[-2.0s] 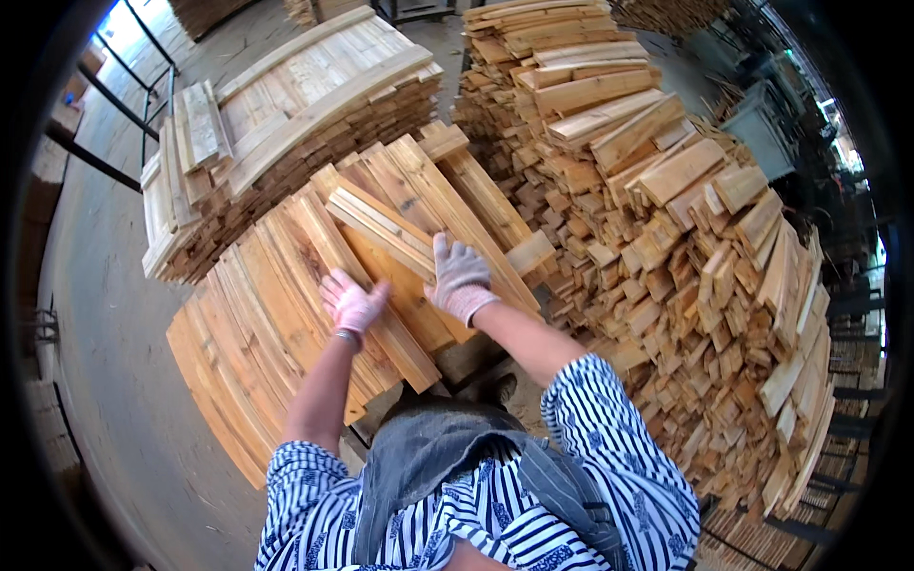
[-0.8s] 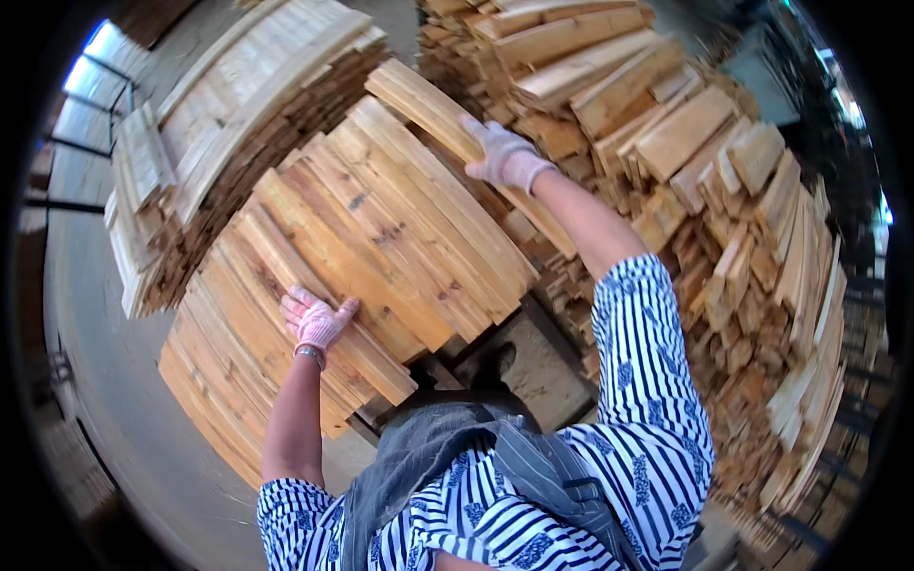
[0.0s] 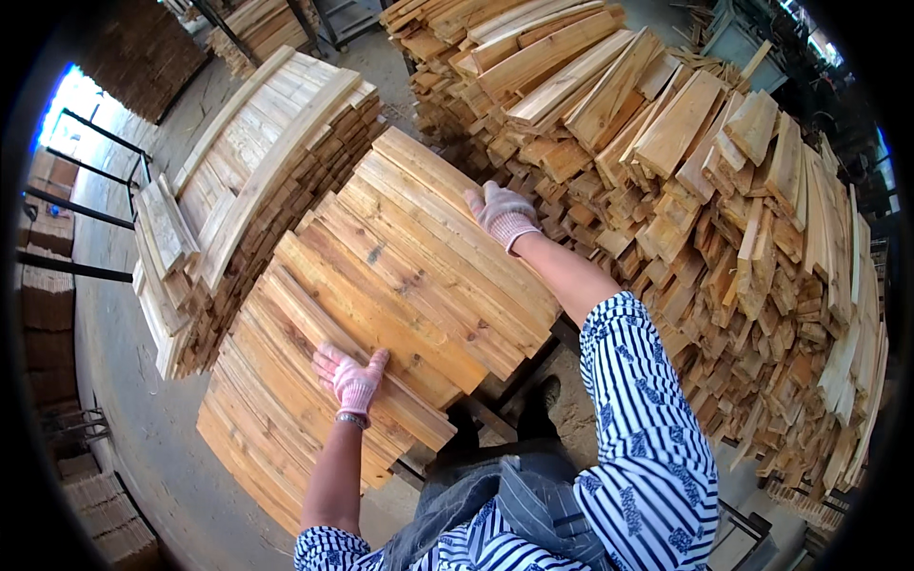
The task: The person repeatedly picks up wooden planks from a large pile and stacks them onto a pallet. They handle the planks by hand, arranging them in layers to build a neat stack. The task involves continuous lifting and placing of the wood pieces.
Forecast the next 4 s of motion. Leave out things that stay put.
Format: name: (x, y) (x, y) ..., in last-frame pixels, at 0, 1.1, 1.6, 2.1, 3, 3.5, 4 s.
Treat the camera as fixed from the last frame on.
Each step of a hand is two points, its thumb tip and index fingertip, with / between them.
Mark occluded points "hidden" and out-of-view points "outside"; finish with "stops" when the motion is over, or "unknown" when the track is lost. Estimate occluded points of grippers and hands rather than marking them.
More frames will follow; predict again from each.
long reddish-tan plank: (351, 360) (329, 377) (311, 313) hidden hidden hidden hidden
bundle of pale knotty planks: hidden (839, 296) (839, 296) (839, 296) (756, 269) (709, 313) (720, 282)
bundle of orange-tan planks: hidden hidden hidden (789, 184) (789, 184) (875, 330) (875, 322)
left hand: (382, 354)/(320, 344) (361, 371)/(320, 355) (360, 355)/(318, 341) (346, 334)/(318, 318) (827, 420)/(813, 357) (780, 436)/(759, 363) (787, 399)/(758, 353)
right hand: (470, 190)/(492, 197) (472, 201)/(480, 212) (463, 234)/(479, 203) (762, 402)/(747, 394) (697, 501)/(738, 454) (862, 337)/(867, 331) (861, 328)/(863, 320)

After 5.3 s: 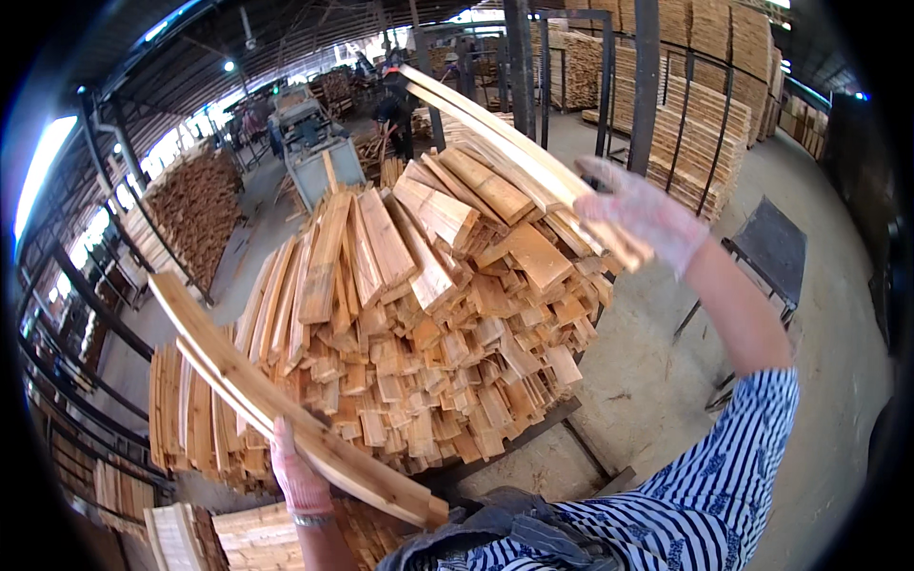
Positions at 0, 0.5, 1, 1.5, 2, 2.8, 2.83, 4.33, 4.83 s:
bundle of pale knotty planks: (278, 417) (261, 489) outside outside outside outside outside outside outside
bundle of orange-tan planks: (526, 154) (260, 464) outside outside (358, 559) (351, 552) (351, 553) (344, 541) (300, 555)
left hand: (277, 420)/(296, 406) (265, 493)/(265, 464) outside outside unknown
right hand: (572, 212)/(572, 165) (386, 505)/(344, 453) outside outside (359, 544)/(363, 545) (342, 538)/(365, 539) (342, 538)/(365, 539) (322, 511)/(335, 510) (297, 539)/(303, 530)

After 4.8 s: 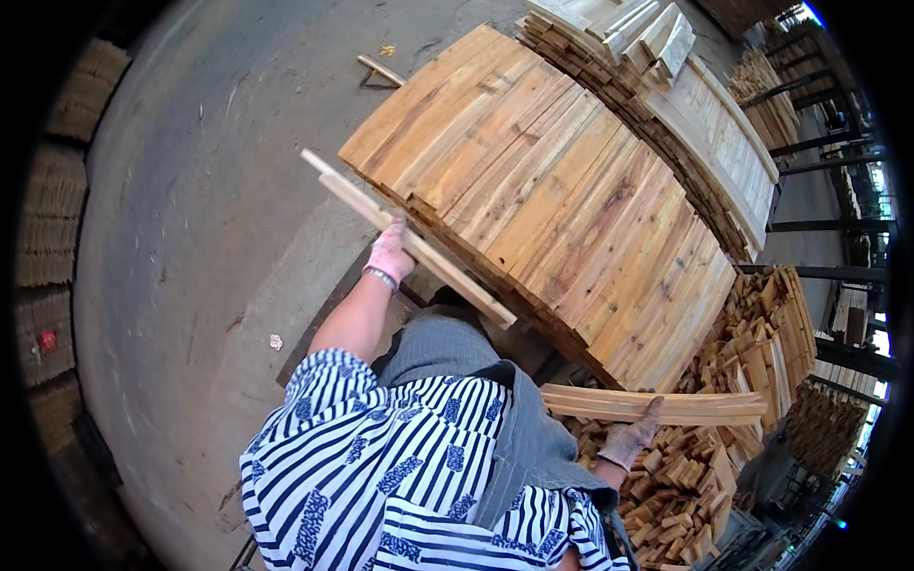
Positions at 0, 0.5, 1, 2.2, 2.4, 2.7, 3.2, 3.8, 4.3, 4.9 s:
bundle of pale knotty planks: (410, 240) (374, 198) (487, 204) (559, 236) (554, 235) (598, 281) (598, 281) hidden hidden hidden
bundle of orange-tan planks: (654, 408) (659, 332) (644, 325) (627, 353) (629, 356) (643, 379) (661, 452) stops
bundle of golden-brown planks: hidden hidden hidden outside outside outside outside (623, 569) (640, 529) (681, 490)
left hand: (398, 206)/(412, 216) (370, 190)/(363, 181) (479, 219)/(496, 189) (449, 186)/(477, 159) (448, 183)/(475, 153) (519, 190)/(532, 167) (556, 377)/(572, 368) (654, 556)/(609, 560) outside (626, 569)/(639, 554)
right hand: (658, 399)/(653, 393) (633, 342)/(671, 331) (632, 343)/(663, 316) (602, 344)/(607, 311) (601, 340)/(607, 314) (595, 348)/(635, 333) outside outside outside outside

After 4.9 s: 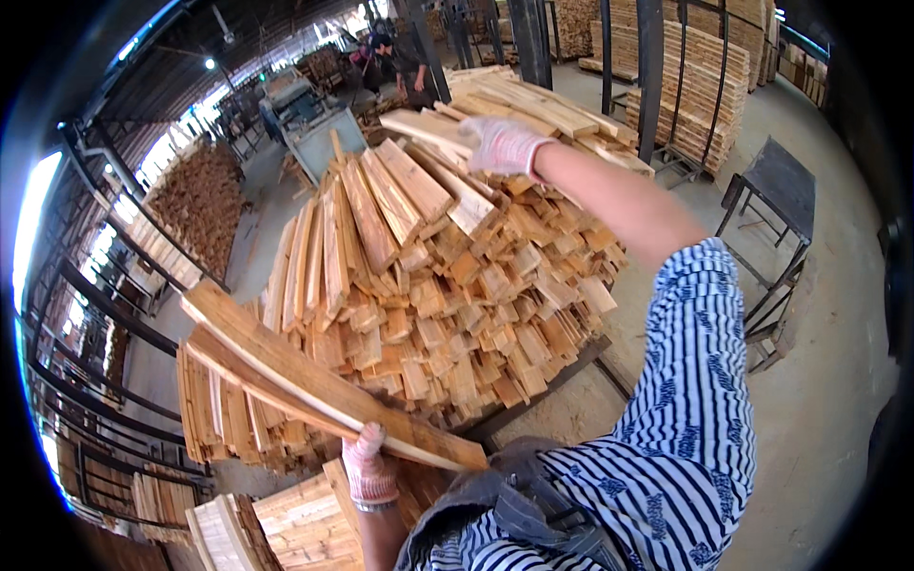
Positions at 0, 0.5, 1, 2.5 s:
bundle of golden-brown planks: (321, 388) (341, 366) (340, 394) (390, 361)
bundle of broad pale planks: (436, 133) (418, 172) (401, 144) (401, 285)
left hand: (378, 430)/(364, 395) (394, 413)/(386, 389) (370, 440)/(361, 418) (448, 395)/(424, 377)
right hand: (470, 159)/(463, 132) (434, 219)/(443, 177) (403, 97)/(437, 79) (476, 363)/(475, 329)

